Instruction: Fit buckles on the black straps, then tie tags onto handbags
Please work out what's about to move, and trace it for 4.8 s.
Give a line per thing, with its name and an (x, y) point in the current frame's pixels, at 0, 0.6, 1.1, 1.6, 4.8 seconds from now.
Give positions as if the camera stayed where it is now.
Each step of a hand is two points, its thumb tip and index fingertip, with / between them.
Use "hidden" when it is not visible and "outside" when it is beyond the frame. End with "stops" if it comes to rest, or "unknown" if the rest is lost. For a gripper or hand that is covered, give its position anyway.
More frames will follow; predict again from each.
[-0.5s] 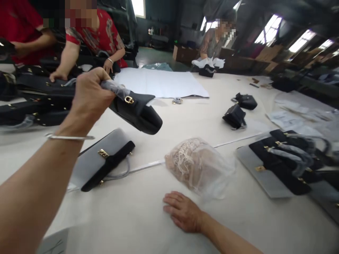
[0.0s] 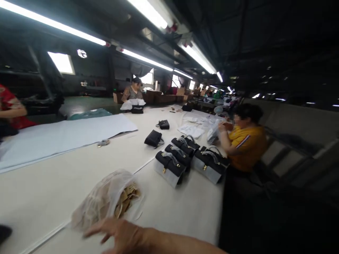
black handbag with plastic-wrapped handle: (67, 199) (201, 219) (183, 203) (178, 191) (176, 207)
right hand: outside/(87, 242) (167, 201)/(161, 191) (177, 183)/(175, 184) (179, 175)/(175, 175) (192, 230)/(188, 232)

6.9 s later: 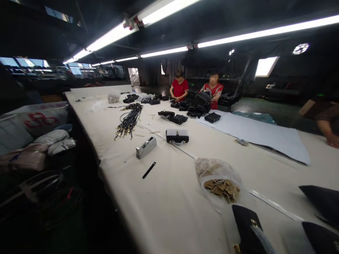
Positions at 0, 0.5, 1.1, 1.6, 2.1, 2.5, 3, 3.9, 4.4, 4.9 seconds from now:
black handbag with plastic-wrapped handle: (251, 232) (251, 232) (251, 232) (260, 253) (273, 249) (284, 232) outside outside stops

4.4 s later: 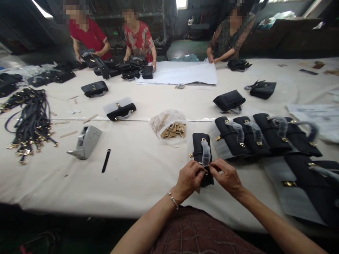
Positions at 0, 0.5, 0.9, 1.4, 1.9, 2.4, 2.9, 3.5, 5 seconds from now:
brown paper tag with string: hidden hidden hidden hidden (199, 156) hidden hidden (198, 158) (197, 129)
left hand: (204, 173)/(205, 171) (207, 170)/(208, 171) (202, 155)/(205, 157) (204, 152)/(205, 152) (207, 149)/(201, 149) (205, 154)/(202, 152) (199, 144)/(202, 142) (196, 147)/(195, 147) (124, 153)/(126, 151)
right hand: (211, 165)/(211, 169) (211, 170)/(210, 171) (212, 157)/(211, 160) (209, 153)/(208, 155) (206, 147)/(211, 148) (208, 154)/(214, 155) (205, 142)/(203, 143) (208, 144)/(207, 141) unknown

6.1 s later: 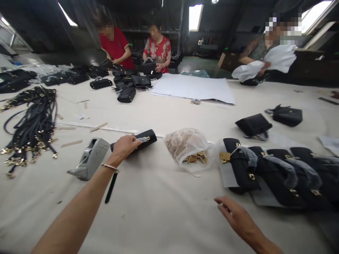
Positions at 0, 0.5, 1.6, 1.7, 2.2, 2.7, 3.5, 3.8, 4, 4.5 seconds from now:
black handbag with plastic-wrapped handle: (136, 141) (160, 179) (156, 178) stops
brown paper tag with string: hidden hidden hidden hidden hidden hidden hidden (179, 199) (173, 200) (167, 162)
left hand: (141, 142)/(136, 148) (154, 166)/(155, 165) (222, 206)/(223, 205) (214, 204)/(217, 205) (202, 206)/(205, 204) (196, 211)/(198, 212) (152, 180)/(156, 181) (147, 188)/(148, 191) (144, 192)/(143, 196) (141, 154)/(142, 160)
right hand: (219, 204)/(214, 201) (200, 165)/(198, 164) (232, 190)/(226, 190) (230, 192)/(227, 195) (208, 213)/(208, 210) (207, 195)/(205, 201) (157, 184)/(159, 185) (164, 191)/(165, 187) (165, 192)/(168, 189) (156, 163)/(157, 159)

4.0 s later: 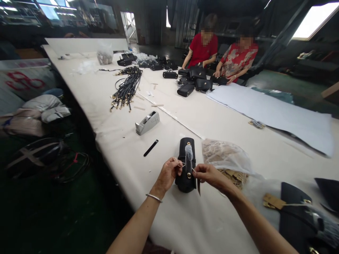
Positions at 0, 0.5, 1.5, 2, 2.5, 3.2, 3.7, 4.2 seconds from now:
brown paper tag with string: (199, 186) (202, 157) (189, 187) (185, 175) (185, 173) (186, 171) (183, 173) (183, 175)
left hand: (179, 162)/(176, 165) (182, 138)/(182, 142) (188, 178)/(190, 181) (187, 190)/(192, 177) (185, 179)/(189, 177) (183, 173)/(189, 171) (182, 175)/(179, 165) (180, 182)/(180, 168)
right hand: (193, 176)/(196, 176) (195, 151)/(196, 149) (192, 177)/(199, 187) (192, 174)/(190, 180) (190, 174)/(189, 182) (188, 172)/(187, 180) (187, 176)/(191, 177) (192, 173)/(186, 171)

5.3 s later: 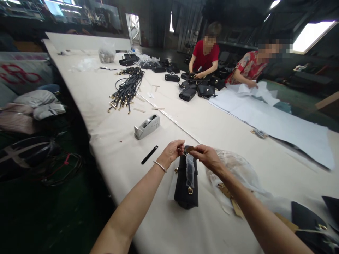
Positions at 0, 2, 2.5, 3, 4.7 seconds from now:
black handbag with plastic-wrapped handle: (186, 178) hidden outside (282, 220) (285, 217)
black handbag with plastic-wrapped handle: (332, 205) (332, 205) (332, 205) (332, 205) outside
clear plastic bag of brown tags: (233, 178) (233, 178) (220, 155) (196, 140) (226, 148)
brown paper tag with string: (189, 150) hidden outside (258, 195) hidden
left hand: (186, 141)/(183, 147) (225, 209)/(233, 194) (205, 165)/(206, 164) (182, 157)/(183, 152) (271, 204)/(279, 200)

